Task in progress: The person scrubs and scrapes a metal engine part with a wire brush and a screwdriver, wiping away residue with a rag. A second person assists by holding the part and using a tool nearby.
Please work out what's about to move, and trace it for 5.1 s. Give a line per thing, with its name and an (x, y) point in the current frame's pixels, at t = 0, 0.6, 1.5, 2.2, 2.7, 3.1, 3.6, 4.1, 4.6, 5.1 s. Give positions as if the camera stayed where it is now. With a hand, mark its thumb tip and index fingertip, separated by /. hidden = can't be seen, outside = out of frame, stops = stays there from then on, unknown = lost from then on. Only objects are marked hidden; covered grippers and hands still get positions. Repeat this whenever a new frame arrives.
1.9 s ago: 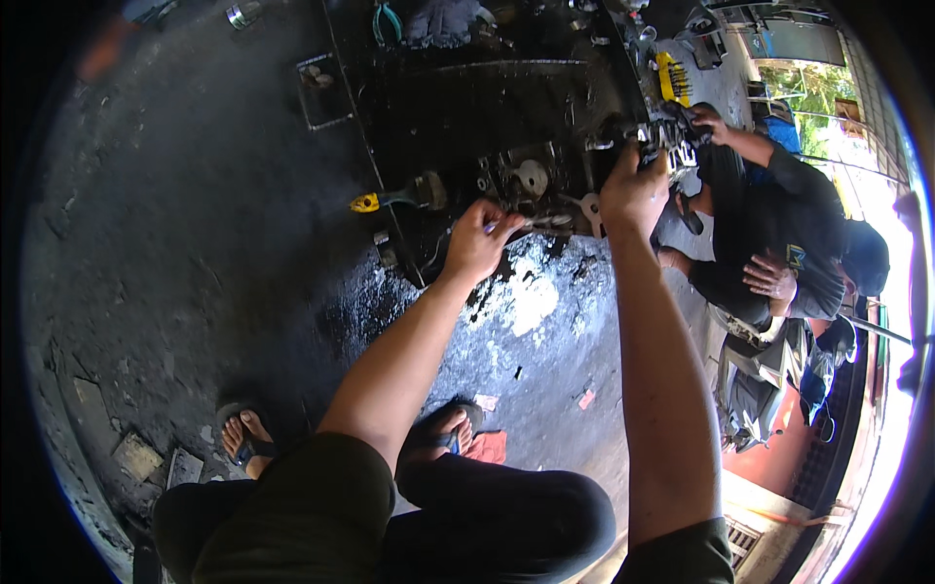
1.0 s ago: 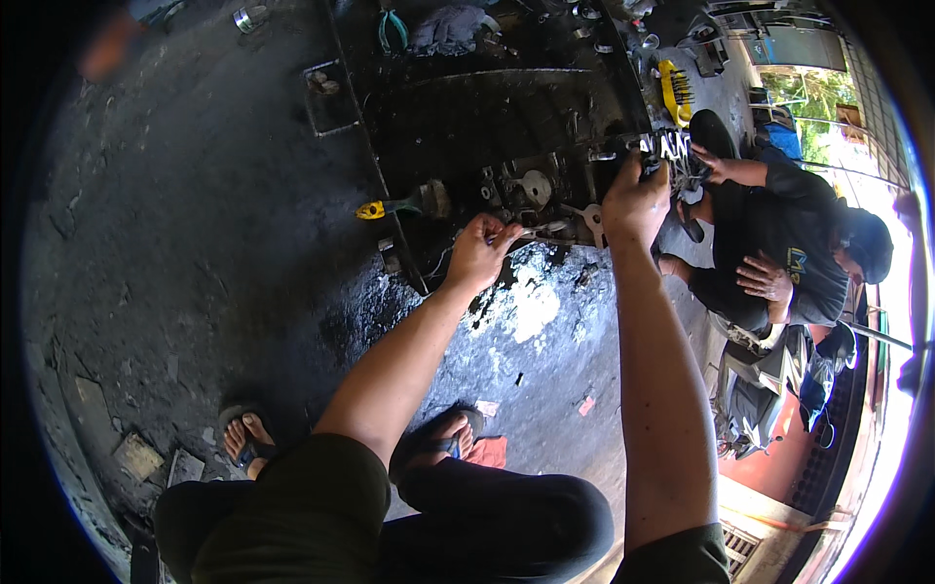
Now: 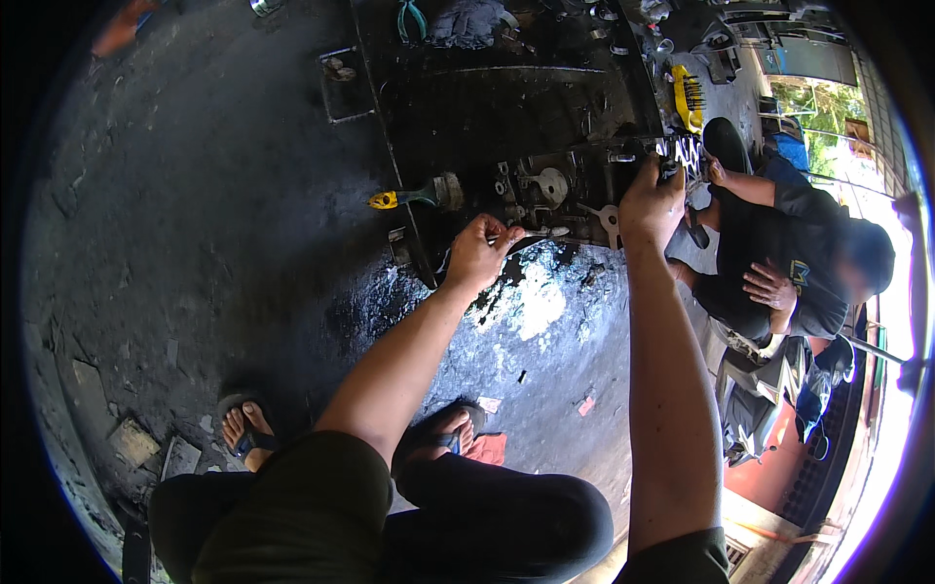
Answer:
white and purple toothbrush: (527, 234) (548, 239) (544, 235) (542, 230) (514, 241) (519, 252) (526, 232) (544, 220) (456, 244) (515, 230)
left hand: (526, 228)/(502, 237) (542, 238)/(520, 240) (534, 230)/(507, 232) (529, 232)/(501, 237) (506, 237)/(479, 249) (499, 254)/(485, 265) (514, 236)/(504, 249) (520, 224)/(509, 230) (451, 223)/(448, 211) (508, 231)/(484, 230)

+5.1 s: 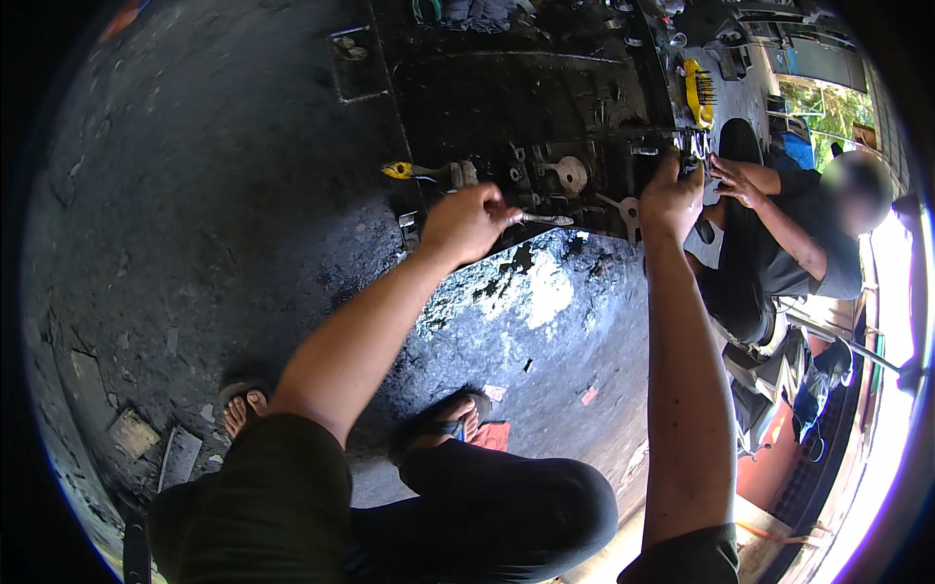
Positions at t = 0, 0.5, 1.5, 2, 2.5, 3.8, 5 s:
white and purple toothbrush: (527, 218) (556, 260) (556, 250) (570, 252) (553, 255) (538, 239) (526, 215)
left hand: (521, 219)/(495, 217) (556, 264)/(565, 272) (553, 258)/(561, 273) (570, 250)/(584, 264) (559, 245)/(579, 258) (542, 231)/(560, 250) (527, 222)/(533, 239)
right hand: (669, 148)/(677, 152) (669, 145)/(685, 154) (670, 143)/(683, 153) (674, 144)/(698, 151) stops

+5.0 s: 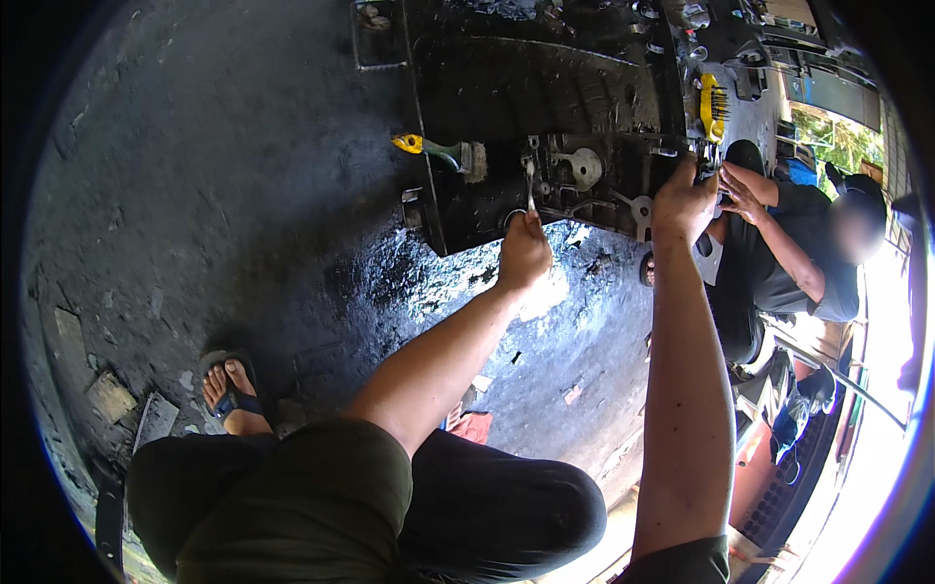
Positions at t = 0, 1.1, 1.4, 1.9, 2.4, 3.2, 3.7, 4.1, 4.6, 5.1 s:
white and purple toothbrush: (532, 204) (528, 191) (491, 85) (461, 102) stops
paintbrush with green and yellow handle: (441, 152) (441, 152) (441, 152) (468, 159) (526, 184) (545, 177) (558, 172) (594, 166) (497, 132) (559, 122)
metal engine cylinder head: (637, 177) (638, 176) (637, 175) (637, 176) (635, 175) (634, 174) (636, 169) (651, 166) (649, 164) (644, 155)
dark gray rag: hidden hidden hidden hidden hidden (692, 157) (687, 161) (680, 159) (729, 215) (656, 192)
left hand: (532, 213)/(536, 230) (521, 197)/(511, 215) (477, 114)/(473, 93) (460, 164)/(462, 159) (526, 187)/(525, 178) (508, 170)/(502, 168) (547, 179)/(541, 162) (565, 153)/(555, 137) (486, 134)/(475, 122) (525, 149)/(532, 116)
right hand: (685, 151)/(704, 163) (685, 152)/(701, 160) (681, 154)/(696, 160) (683, 153)/(693, 157) (682, 151)/(689, 158) (674, 150)/(690, 160) (670, 147)/(685, 158) (668, 146)/(682, 155) (733, 203)/(710, 191) (669, 195)/(651, 187)

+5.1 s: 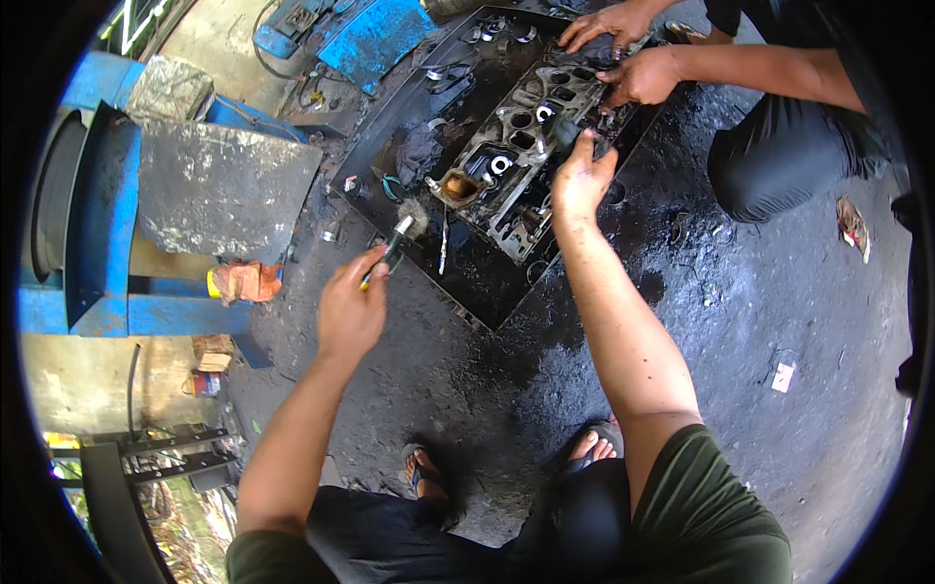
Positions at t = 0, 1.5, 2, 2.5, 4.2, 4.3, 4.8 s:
paintbrush with green and yellow handle: (393, 247) (428, 250) (469, 230) (429, 226) (479, 123) (490, 88) (502, 100)
dark gray rag: (584, 140) (549, 141) (553, 137) (561, 147) (565, 168) (564, 166) (554, 163)
left hand: (388, 275)/(386, 257) (420, 265)/(435, 246) (440, 263)/(455, 244) (411, 255)/(422, 234) (460, 138)/(473, 128) (482, 111)/(493, 100) (495, 108)/(499, 105)
right hand: (582, 130)/(587, 138) (527, 147)/(560, 132) (529, 151)/(559, 126) (542, 159)/(566, 139) (546, 159)/(568, 152) (545, 158)/(567, 152) (538, 162)/(563, 151)

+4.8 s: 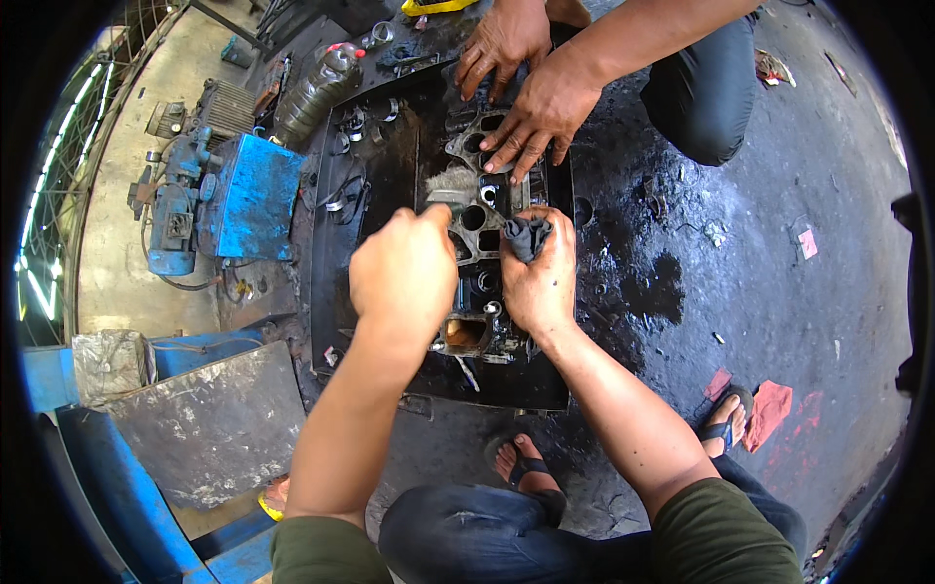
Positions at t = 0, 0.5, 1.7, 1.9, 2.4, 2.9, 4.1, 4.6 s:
paintbrush with green and yellow handle: (437, 209) (430, 189) (429, 238) (432, 222) (417, 242) (406, 257) (395, 404) (481, 363)
metal engine cylinder head: (489, 216) (481, 214) (514, 212) (509, 212) (504, 216) (478, 223) (483, 244) (499, 215)
dark gray rag: (526, 237) (537, 234) (583, 228) (578, 231) (569, 232) (499, 212) (476, 220) (558, 205)
left hand: (435, 222)/(434, 213) (419, 215)/(420, 207) (430, 261)/(432, 231) (425, 265)/(430, 238) (422, 225)/(428, 223) (406, 283)/(405, 259) (398, 416)/(391, 397) (476, 368)/(478, 356)
right hand: (509, 245)/(527, 218) (514, 239)/(531, 218) (550, 226)/(563, 218) (545, 226)/(557, 220) (534, 229)/(550, 222) (502, 249)/(531, 205) (475, 252)/(505, 203) (527, 217)/(553, 198)

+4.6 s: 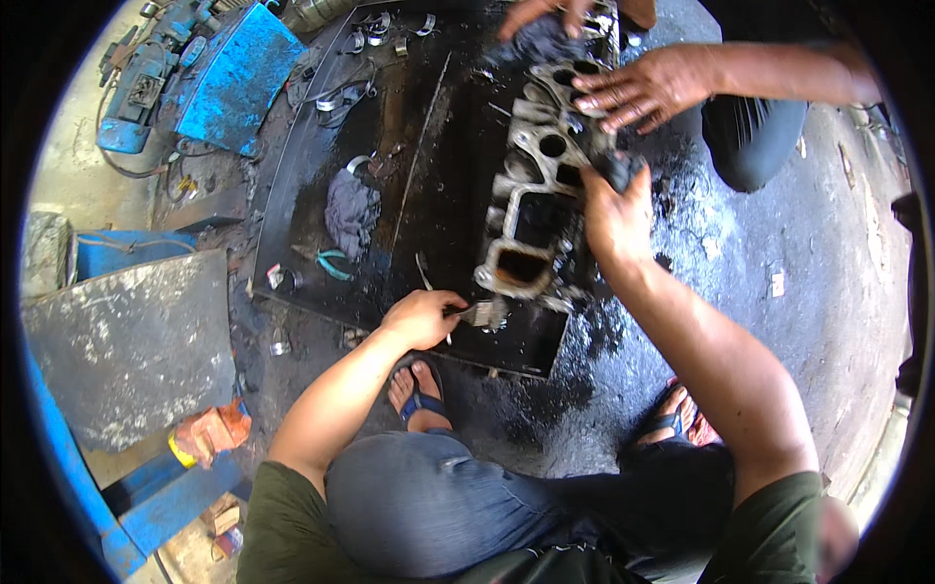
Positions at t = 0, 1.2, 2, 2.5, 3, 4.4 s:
paintbrush with green and yellow handle: (460, 312) (464, 175) (471, 163) (467, 179) (481, 132) (488, 156)
metal engine cylinder head: (552, 158) (569, 174) (573, 169) (571, 172) (570, 169) (573, 176)
dark gray rag: (618, 169) (647, 205) (653, 201) (649, 200) (649, 198) (646, 206)
left hand: (455, 318)/(456, 305) (447, 190)/(460, 168) (441, 208)/(449, 182) (455, 196)/(468, 170) (465, 171)/(448, 173) (468, 177)/(486, 148)
right hand: (585, 169)/(612, 161) (612, 188)/(624, 190) stops

